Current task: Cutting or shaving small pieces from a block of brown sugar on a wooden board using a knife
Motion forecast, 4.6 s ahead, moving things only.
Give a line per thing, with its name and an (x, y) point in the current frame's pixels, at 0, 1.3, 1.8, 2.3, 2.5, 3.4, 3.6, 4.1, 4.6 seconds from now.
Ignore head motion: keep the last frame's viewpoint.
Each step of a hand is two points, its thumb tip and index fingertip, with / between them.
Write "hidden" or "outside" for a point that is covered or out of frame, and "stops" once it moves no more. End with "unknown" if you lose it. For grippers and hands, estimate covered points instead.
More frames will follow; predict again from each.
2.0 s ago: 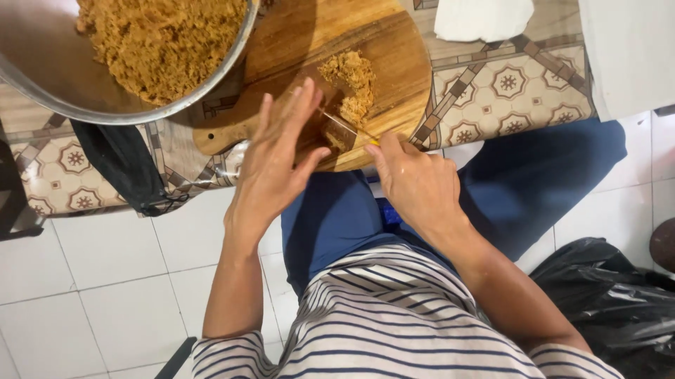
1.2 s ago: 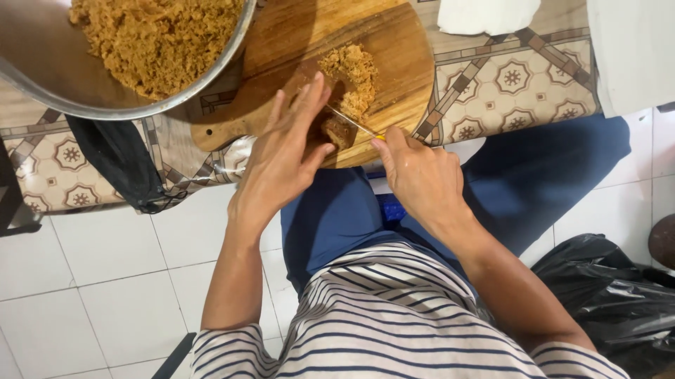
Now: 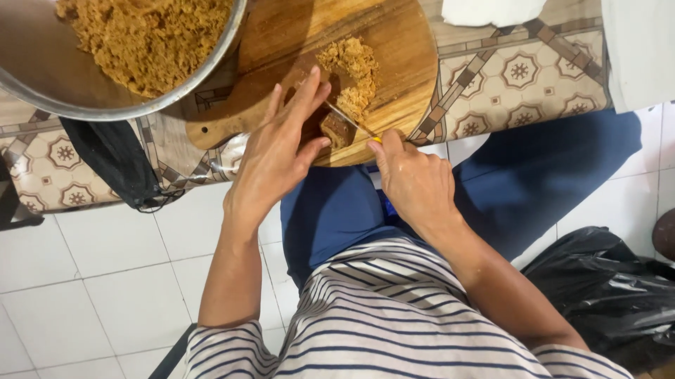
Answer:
left hand: (330, 145)/(314, 66) (335, 141)/(312, 74) (336, 142)/(318, 68) (333, 145)/(311, 71) (336, 146)/(316, 68) (336, 147)/(315, 70) (334, 144)/(307, 75) (337, 144)/(310, 68) (331, 142)/(300, 89)

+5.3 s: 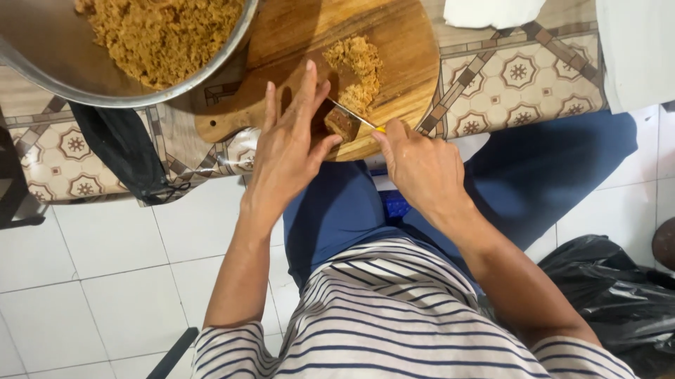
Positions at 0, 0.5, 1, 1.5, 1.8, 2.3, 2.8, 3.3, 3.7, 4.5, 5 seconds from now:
left hand: (344, 138)/(309, 69) (343, 133)/(299, 82) (336, 133)/(303, 86) (339, 134)/(296, 80) (335, 131)/(302, 86) (342, 135)/(295, 87) (341, 140)/(303, 71) (341, 135)/(295, 89) (343, 142)/(299, 73) (344, 138)/(290, 74) (336, 139)/(291, 82)

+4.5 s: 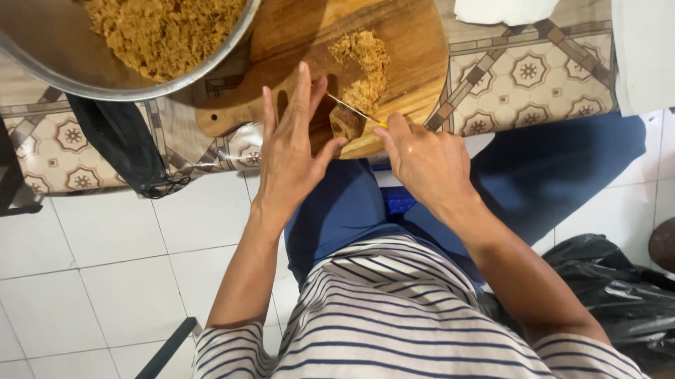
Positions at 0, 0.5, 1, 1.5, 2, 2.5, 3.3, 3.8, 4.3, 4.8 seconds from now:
left hand: (351, 137)/(299, 71) (342, 138)/(300, 80) (356, 145)/(313, 70) (347, 135)/(307, 78) (349, 135)/(314, 80) (352, 133)/(311, 71) (349, 133)/(312, 75) (352, 134)/(320, 72) (355, 133)/(305, 71) (342, 142)/(319, 69)

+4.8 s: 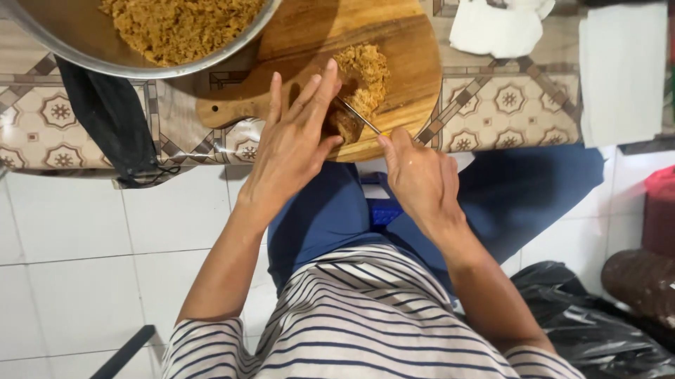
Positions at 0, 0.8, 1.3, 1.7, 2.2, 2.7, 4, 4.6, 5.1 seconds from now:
left hand: (340, 142)/(330, 67) (344, 148)/(326, 67) (347, 149)/(319, 66) (339, 143)/(323, 62) (341, 139)/(317, 59) (334, 137)/(325, 72) (342, 144)/(325, 66) (339, 141)/(329, 71) (342, 141)/(324, 56)

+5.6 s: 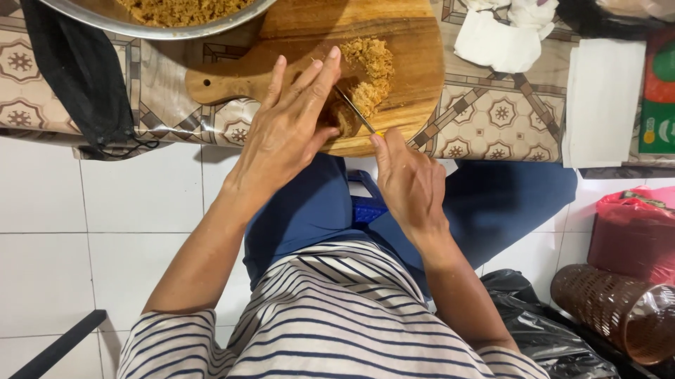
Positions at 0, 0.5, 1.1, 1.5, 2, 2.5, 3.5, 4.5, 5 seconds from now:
left hand: (334, 134)/(333, 61) (337, 130)/(336, 51) (341, 128)/(313, 56) (347, 127)/(322, 57) (339, 133)/(318, 53) (330, 133)/(325, 58) (335, 130)/(333, 56) (335, 128)/(346, 58) (338, 135)/(341, 55)
right hand: (375, 140)/(393, 159) (379, 140)/(398, 154) (376, 135)/(397, 146) (379, 135)/(399, 151) (377, 137)/(397, 149) (377, 140)/(395, 156) (375, 140)/(393, 154) (382, 155)/(391, 156) (382, 150)/(398, 163)

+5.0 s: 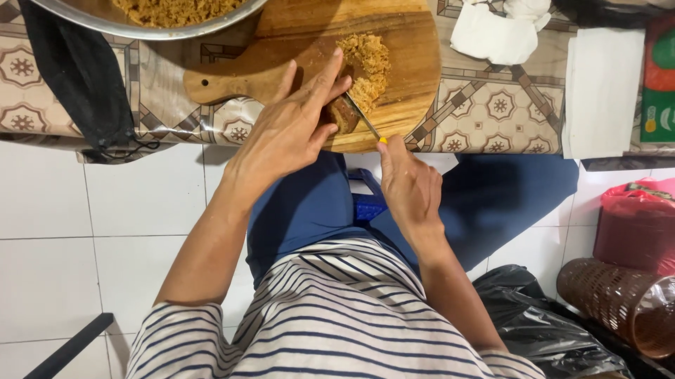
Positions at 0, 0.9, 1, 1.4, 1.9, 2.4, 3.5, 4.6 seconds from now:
yellow-handled knife: (371, 127) (372, 127) (372, 126) (368, 127) (369, 127) (372, 127) (380, 124) (410, 89)
block of brown sugar: (342, 115) (342, 115) (342, 115) (342, 115) (342, 115) (342, 115) (327, 101) (315, 87)
left hand: (335, 132)/(335, 52) (331, 129)/(344, 49) (329, 128)/(348, 56) (335, 132)/(338, 52) (329, 127)/(343, 59) (329, 128)/(351, 56) (338, 118)/(298, 38) (325, 101)/(294, 28)
right hand: (380, 147)/(395, 159) (379, 145)/(397, 158) (381, 147)/(396, 160) (375, 148)/(394, 159) (376, 148)/(391, 157) (378, 146)/(395, 157) (395, 148)/(399, 157) (425, 112)/(426, 124)

